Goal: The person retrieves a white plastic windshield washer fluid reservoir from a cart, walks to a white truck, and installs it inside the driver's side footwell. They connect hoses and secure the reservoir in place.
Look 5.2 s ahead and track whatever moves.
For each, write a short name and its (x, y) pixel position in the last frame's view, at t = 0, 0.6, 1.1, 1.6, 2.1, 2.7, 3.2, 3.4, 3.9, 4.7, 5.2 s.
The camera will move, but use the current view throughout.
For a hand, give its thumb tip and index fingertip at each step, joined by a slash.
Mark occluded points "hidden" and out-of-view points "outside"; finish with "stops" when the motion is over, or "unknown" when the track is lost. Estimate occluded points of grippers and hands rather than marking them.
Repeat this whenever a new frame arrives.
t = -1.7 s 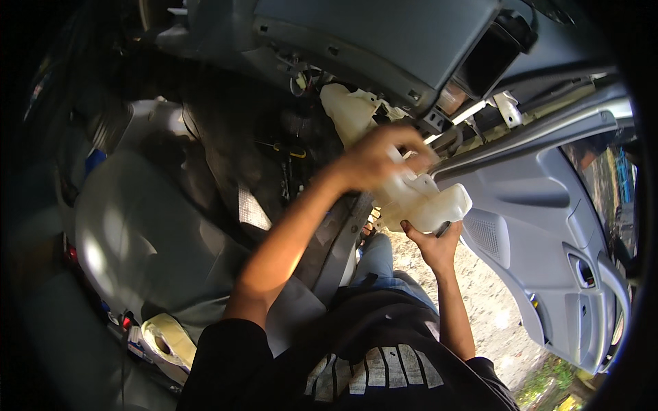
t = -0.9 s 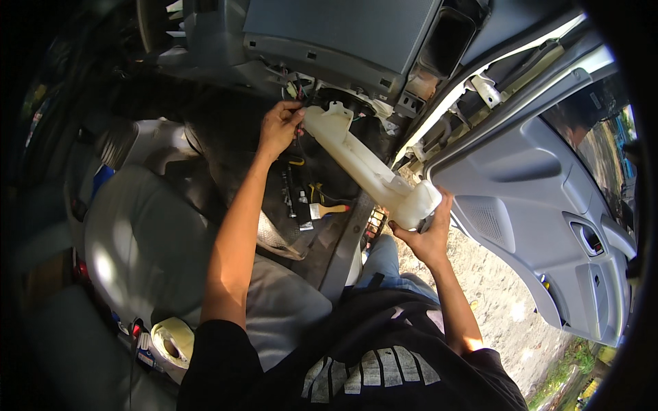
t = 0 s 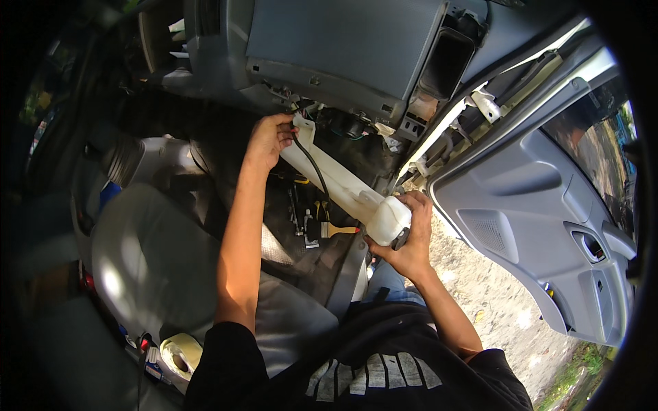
white plastic washer fluid reservoir: (341, 185) (340, 186) (334, 189) (330, 182) (364, 188) (369, 187) (369, 187) (369, 189) (362, 181) (349, 177) (351, 177)
thin black rubber hose: (311, 162) (306, 162) (296, 170) (300, 168) (351, 181) (362, 196) (365, 190) (363, 195) (358, 185) (347, 144) (344, 176)
left hand: (288, 115)/(294, 118) (288, 114)/(291, 107) (291, 118)/(285, 110) (298, 120)/(291, 111) (349, 169)/(349, 158) (360, 181)/(363, 170) (360, 181)/(367, 171) (361, 182)/(366, 172) (350, 180)/(351, 169) (322, 157)/(318, 157) (356, 182)/(349, 178)
right hand: (375, 242)/(399, 198) (371, 239)/(399, 198) (360, 246)/(390, 204) (358, 243)/(388, 199) (385, 237)/(416, 195) (388, 232)/(416, 192) (382, 225)/(416, 178) (381, 225)/(414, 179) (374, 223)/(408, 178) (375, 228)/(408, 180) (371, 229)/(403, 183)

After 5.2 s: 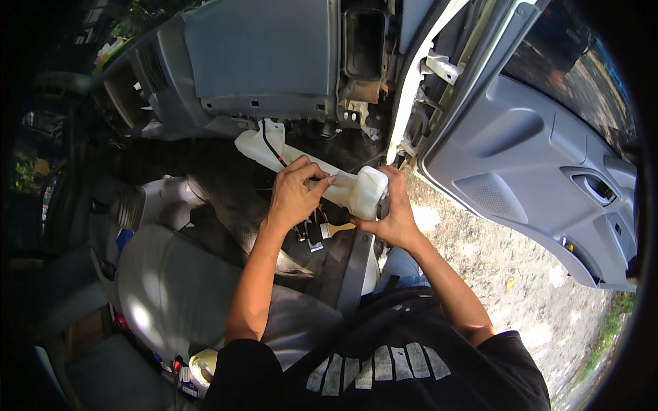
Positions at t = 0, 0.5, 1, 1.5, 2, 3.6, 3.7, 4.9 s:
thin black rubber hose: (317, 178) (309, 167) (283, 149) (292, 158) (301, 168) (304, 177) (304, 176) (326, 174)
left hand: (329, 180)/(322, 178) (310, 169)/(307, 162) (289, 151)/(266, 147) (284, 153)/(282, 150) (288, 158)/(280, 154) (286, 162)/(282, 156) (286, 162)/(283, 156) (319, 181)/(320, 176)

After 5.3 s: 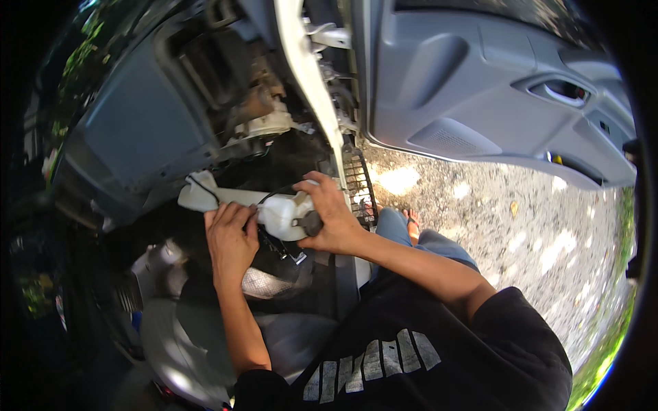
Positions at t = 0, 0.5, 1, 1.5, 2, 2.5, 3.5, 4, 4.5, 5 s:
white plastic washer fluid reservoir: (259, 208) (266, 207) (256, 208) (251, 202) (262, 194) (280, 176) (285, 162) stops
thin black rubber hose: (263, 200) (263, 195) (256, 201) (215, 197) (250, 202) (267, 176) (276, 159) (280, 162) (283, 153) (280, 140)
left hand: (254, 219)/(253, 211) (247, 225)/(245, 212) (250, 229)/(250, 209) (240, 213)/(230, 205) (196, 206)/(205, 190) (213, 183)/(223, 168) (218, 169)/(220, 159) (230, 161)/(232, 153) (220, 161)/(223, 152) (211, 149)/(217, 135)
right hand: (302, 239)/(297, 186) (291, 243)/(289, 187) (291, 244)/(287, 187) (299, 230)/(293, 175) (319, 217)/(311, 161) (333, 201)/(337, 142) (329, 196)/(334, 145) (335, 195)/(334, 142) (342, 190)/(339, 136) (351, 185)/(354, 166)

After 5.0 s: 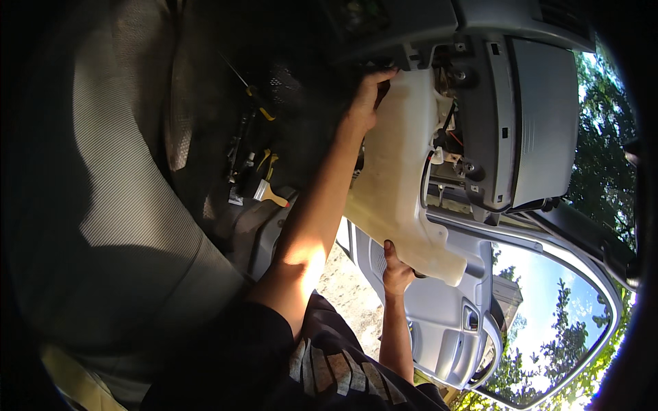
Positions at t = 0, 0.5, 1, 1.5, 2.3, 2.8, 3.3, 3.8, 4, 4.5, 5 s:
white plastic washer fluid reservoir: (397, 180) (398, 178) (398, 177) (386, 167) (393, 166) (395, 163) (395, 155) (390, 163) (395, 168) (393, 190) (375, 184)
thin black rubber hose: (425, 177) (423, 176) (423, 174) (400, 160) (423, 158) (423, 153) (424, 147) (396, 152) (388, 154) (410, 179) (390, 171)
left hand: (392, 69)/(399, 72) (390, 71)/(397, 72) (385, 70)/(394, 71) (366, 62)/(374, 58) (375, 64)/(381, 62) (377, 64)/(383, 62) (373, 66)/(379, 65) (359, 59)/(355, 61) (369, 60)/(349, 61) (413, 172)/(405, 155) (398, 164)/(387, 151)
right hand: (385, 241)/(398, 235) (392, 238)/(405, 232) (387, 243)/(400, 236) (373, 238)/(417, 227) (387, 227)/(400, 221) (387, 222)/(401, 217) (391, 217)/(405, 212) (378, 221)/(416, 202) (367, 221)/(424, 198) (356, 211)/(370, 196) (357, 176)/(364, 169)

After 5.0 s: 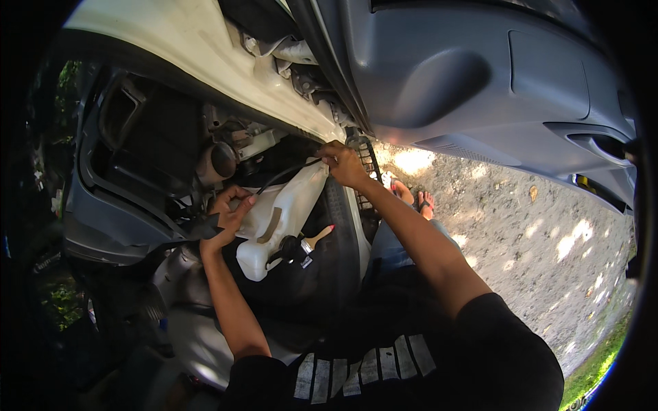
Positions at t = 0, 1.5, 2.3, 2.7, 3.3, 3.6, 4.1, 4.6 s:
white plastic washer fluid reservoir: (276, 216) (278, 210) (265, 197) (273, 184) (271, 180) (272, 179) (272, 187) (283, 198)
thin black rubber hose: (283, 175) (274, 175) (266, 181) (259, 176) (256, 179) (257, 179) (264, 175) (270, 172)
left hand: (256, 197)/(251, 199) (237, 216)/(232, 208) (214, 217)/(210, 216) (220, 195)/(219, 198) (220, 190)/(226, 193) (221, 189)/(226, 195) (221, 215)/(236, 212) (333, 158)/(337, 151)
right hand: (323, 160)/(317, 151) (337, 159)/(337, 153) (339, 151)/(344, 147) (350, 135)/(348, 127) (322, 133)/(317, 127) (317, 144)/(316, 133) (326, 150)/(328, 142) (327, 152)/(324, 146)

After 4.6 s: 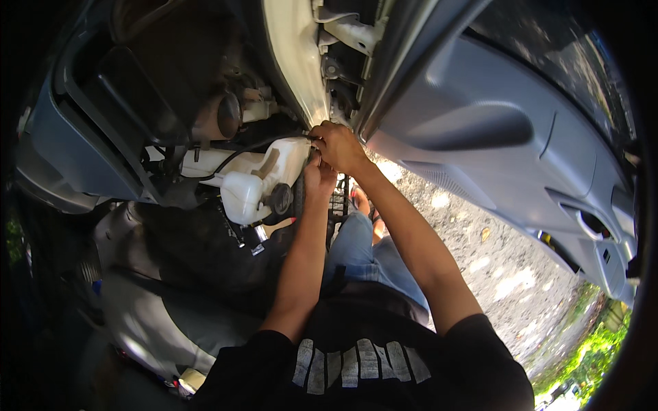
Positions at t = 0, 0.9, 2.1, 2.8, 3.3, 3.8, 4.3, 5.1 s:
white plastic washer fluid reservoir: (252, 177) (258, 204) (246, 177) (240, 185) (245, 185) (239, 170) (237, 166) (235, 182)
thin black rubber hose: (252, 146) (256, 161) (237, 152) (240, 167) (239, 164) (243, 151) (248, 152) (257, 149)
left hand: (313, 150)/(319, 145) (319, 150)/(322, 142) (251, 193)/(253, 189) (192, 140)/(170, 152) (172, 131)/(167, 137) (164, 123)/(163, 127) (170, 125)/(169, 126) (160, 132)/(161, 136)
right hand: (316, 143)/(313, 136) (317, 145)/(316, 137) (253, 149)/(257, 140) (248, 162)/(249, 159) (242, 170)/(245, 164) (244, 157)/(245, 149) (249, 153)/(249, 153) (263, 149)/(258, 144)

